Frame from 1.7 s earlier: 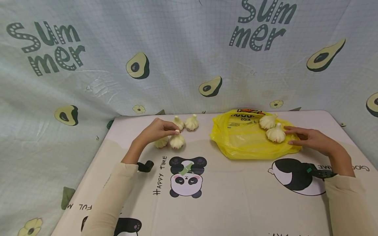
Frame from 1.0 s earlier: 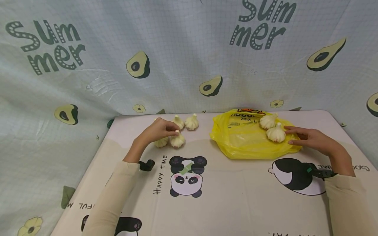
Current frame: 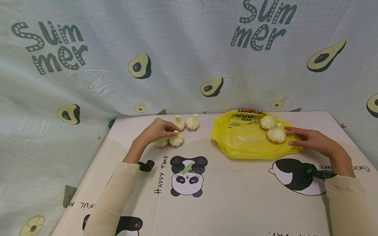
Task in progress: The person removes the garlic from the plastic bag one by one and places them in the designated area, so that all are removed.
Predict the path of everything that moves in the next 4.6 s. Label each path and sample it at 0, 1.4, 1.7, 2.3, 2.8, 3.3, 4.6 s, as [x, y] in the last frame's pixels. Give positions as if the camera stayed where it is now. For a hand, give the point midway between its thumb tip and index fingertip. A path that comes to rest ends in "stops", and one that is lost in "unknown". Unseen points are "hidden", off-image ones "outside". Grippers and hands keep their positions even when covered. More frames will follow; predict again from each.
left hand: [176, 133] [199, 133] [210, 134] [235, 132] [251, 130] [264, 126] [279, 126]

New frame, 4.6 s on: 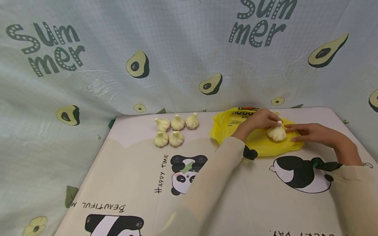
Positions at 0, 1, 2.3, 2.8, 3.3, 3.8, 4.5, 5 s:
white garlic bulb: [276, 132] [276, 132] [214, 135] [205, 134] [198, 134] [194, 135] stops
left hand: [279, 124] [280, 124] [215, 128] [205, 128] [198, 127] [194, 128] [190, 130] [191, 129]

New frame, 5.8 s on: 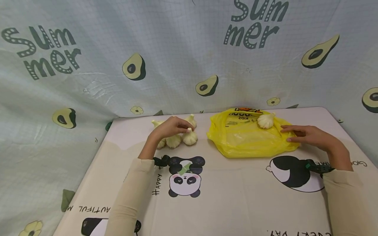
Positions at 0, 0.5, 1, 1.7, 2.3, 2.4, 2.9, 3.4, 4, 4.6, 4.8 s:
left hand: [189, 131] [190, 128] [208, 123] [239, 120] [262, 110] [264, 110] [270, 113] [274, 116] [269, 118] [265, 118] [265, 118]

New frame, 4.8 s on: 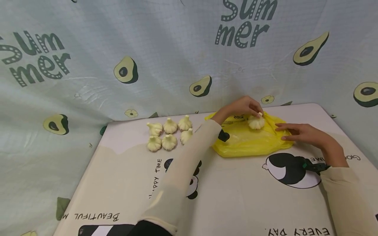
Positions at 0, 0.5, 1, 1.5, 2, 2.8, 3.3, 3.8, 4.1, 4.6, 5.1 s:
white garlic bulb: [256, 122] [249, 126] [241, 138] [233, 143] [214, 145] [191, 151] [179, 154] [164, 155] [155, 154] [148, 155] hidden
left hand: [259, 116] [253, 117] [244, 130] [234, 135] [214, 136] [190, 142] [177, 144] [162, 145] [153, 146] [145, 148] unknown

